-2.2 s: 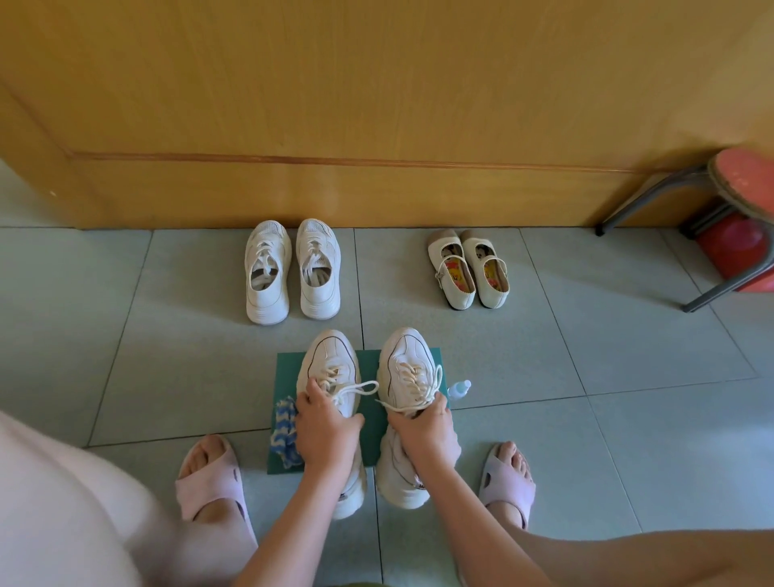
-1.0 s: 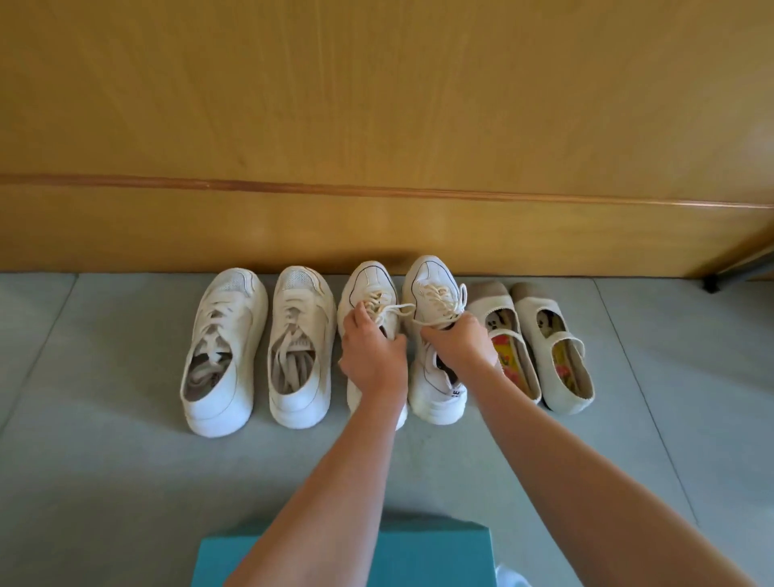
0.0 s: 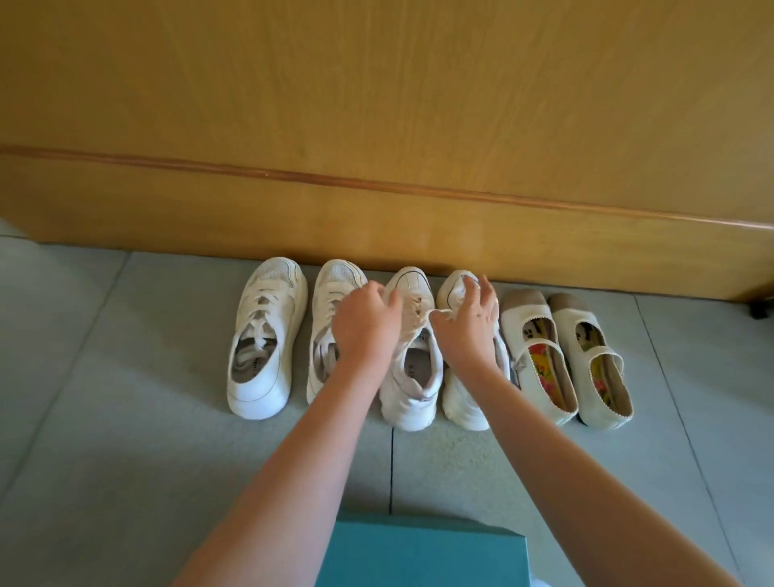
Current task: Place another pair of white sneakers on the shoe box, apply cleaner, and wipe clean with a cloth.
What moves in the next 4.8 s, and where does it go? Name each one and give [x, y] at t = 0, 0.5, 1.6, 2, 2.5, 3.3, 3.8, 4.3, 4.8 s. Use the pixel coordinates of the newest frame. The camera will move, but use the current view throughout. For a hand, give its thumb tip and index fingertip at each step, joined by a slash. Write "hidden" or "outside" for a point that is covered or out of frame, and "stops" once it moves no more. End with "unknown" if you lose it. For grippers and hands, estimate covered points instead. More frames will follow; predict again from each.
white mesh-toe sneaker (left shoe): [266, 338] [264, 326] [299, 448] outside outside outside stops
white mesh-toe sneaker (right shoe): [331, 327] [336, 331] [422, 460] outside outside outside stops
small clear cleaner spray bottle: outside outside outside outside outside outside [547, 527] [574, 534] hidden
left hand: [393, 285]/[381, 289] [299, 329]/[237, 303] [342, 497]/[261, 422] outside outside outside outside/[473, 566] outside outside
right hand: [436, 309]/[470, 274] [295, 324]/[369, 307] [413, 498]/[454, 458] outside outside outside/[551, 577] [598, 528]/[565, 514] [586, 538]/[550, 523] [524, 526]/outside

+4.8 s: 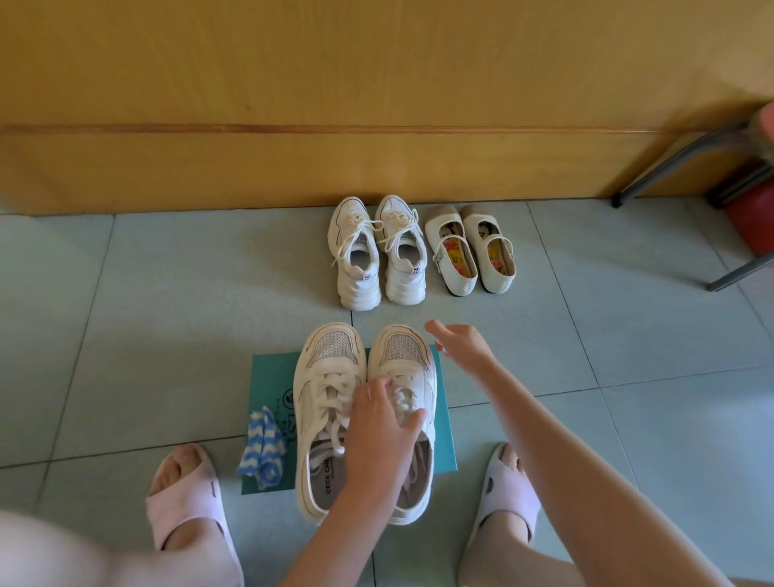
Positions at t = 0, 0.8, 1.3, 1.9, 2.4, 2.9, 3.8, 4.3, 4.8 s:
small clear cleaner spray bottle: hidden hidden hidden hidden hidden [311, 298] [456, 335] [459, 402] [461, 401]
left hand: [422, 398]/[390, 366] [417, 397]/[387, 366] [415, 400]/[387, 367] [345, 397]/[302, 373] [342, 395]/[302, 374] [342, 396]/[302, 374] [344, 399]/[305, 377] [337, 399]/[307, 381] [291, 396]/[276, 377]
right hand: [425, 320]/[438, 351] [413, 291]/[423, 317] [378, 297]/[397, 315] [353, 292]/[366, 306] [333, 287]/[347, 304] [288, 305]/[311, 303] [439, 325]/[445, 326] [454, 398]/[458, 388] [496, 413]/[483, 377]

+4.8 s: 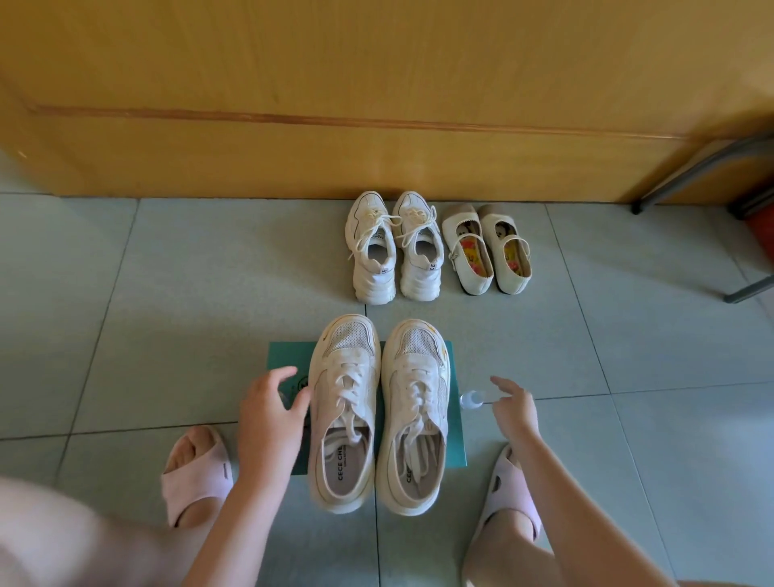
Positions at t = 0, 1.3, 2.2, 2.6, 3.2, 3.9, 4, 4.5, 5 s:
blue and white striped cloth: hidden [468, 306] [415, 315] [438, 328] [450, 352] [466, 413] [477, 405] [456, 359] [462, 403]
left hand: [308, 383]/[293, 364] [437, 358]/[416, 335] [430, 396]/[408, 372] stops
right hand: [507, 412]/[495, 377] [475, 301]/[477, 303] [426, 318]/[425, 326] [446, 331]/[443, 344] [458, 367]/[457, 380] [466, 404]/[465, 406] [486, 386]/[485, 389] [466, 358]/[462, 361] [470, 399]/[467, 402]

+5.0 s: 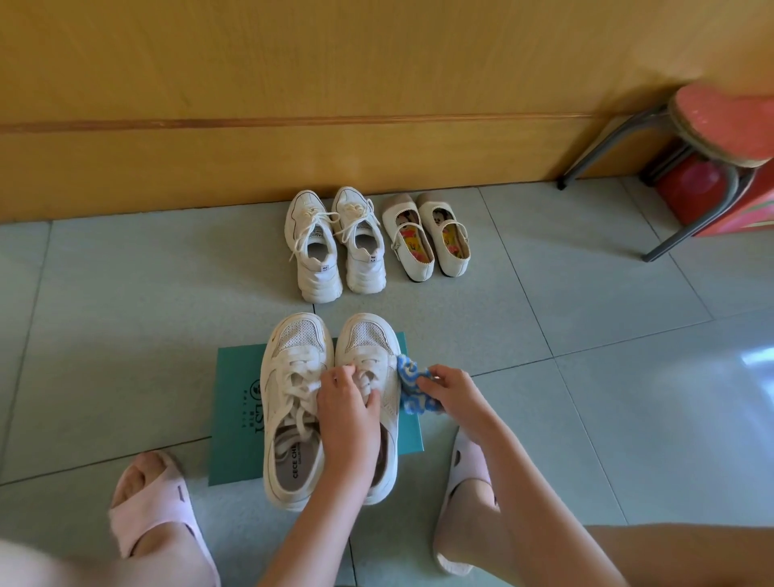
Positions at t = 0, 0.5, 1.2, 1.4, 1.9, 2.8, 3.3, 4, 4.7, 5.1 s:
blue and white striped cloth: [416, 386] [422, 318] [352, 311] [353, 312] [368, 314] [402, 341] [438, 369] [359, 305] [392, 324] [410, 350]
right hand: [418, 380]/[416, 384] [426, 304]/[422, 313] [341, 322]/[340, 314] [343, 315]/[344, 313] [362, 304]/[368, 309] [402, 342]/[402, 345] [426, 362]/[436, 345] [349, 306]/[355, 315] [393, 324]/[385, 315] [414, 357]/[403, 345]

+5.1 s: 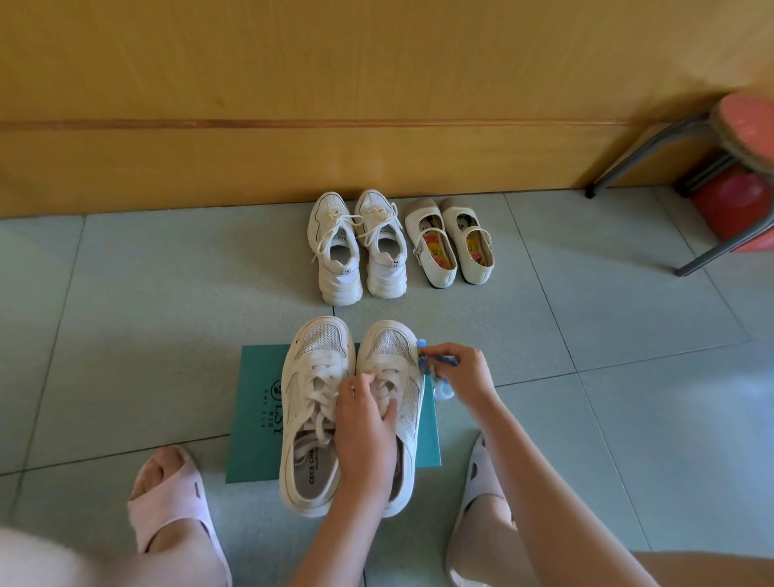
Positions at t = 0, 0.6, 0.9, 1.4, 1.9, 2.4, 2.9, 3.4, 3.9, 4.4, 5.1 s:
blue and white striped cloth: [431, 359] [397, 316] [404, 322] [428, 367] [389, 304] [409, 324] [427, 378] [425, 363] [425, 430] [426, 480] [402, 530]
left hand: [395, 392]/[375, 372] [394, 395]/[372, 375] [393, 393]/[372, 371] [396, 393]/[375, 373] [394, 393]/[372, 373] [393, 391]/[373, 370] [394, 395]/[374, 376] [414, 409]/[371, 366] [395, 406]/[372, 372] stops
right hand: [435, 367]/[424, 353] [377, 314]/[382, 315] [400, 322]/[398, 313] [427, 371]/[424, 358] [388, 306]/[379, 299] [408, 328]/[401, 319] [420, 384]/[418, 370] [424, 364]/[420, 350] [422, 431]/[417, 414] [424, 474]/[418, 462] [394, 522]/[395, 513]

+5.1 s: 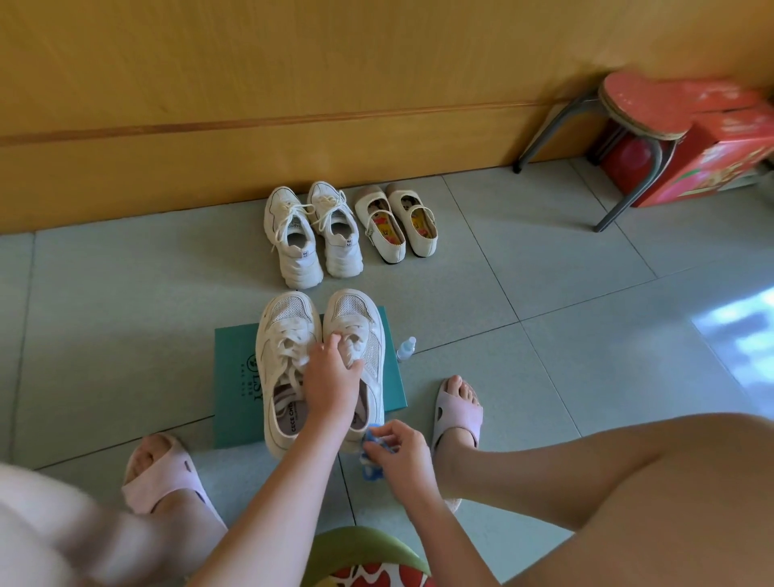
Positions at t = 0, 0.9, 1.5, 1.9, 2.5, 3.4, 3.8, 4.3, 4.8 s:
white mesh-toe sneaker (right shoe): [357, 367] [357, 367] [368, 370] [370, 371] [373, 370] stops
blue and white striped cloth: [375, 451] [316, 315] [346, 276] [358, 288] [353, 319] [365, 320] [363, 341] [363, 280] [353, 300]
left hand: [359, 353]/[337, 334] [310, 298]/[306, 295] [352, 264]/[351, 254] [359, 284]/[356, 279] [351, 321]/[349, 314] [368, 316]/[361, 312] [361, 331]/[356, 327] [364, 274]/[364, 276] [351, 301]/[348, 300]
right hand: [367, 446]/[368, 440] [333, 314]/[349, 295] [359, 357]/[387, 312] [367, 356]/[390, 315] [371, 356]/[392, 317] [374, 358]/[395, 319] [379, 360]/[397, 320] stops

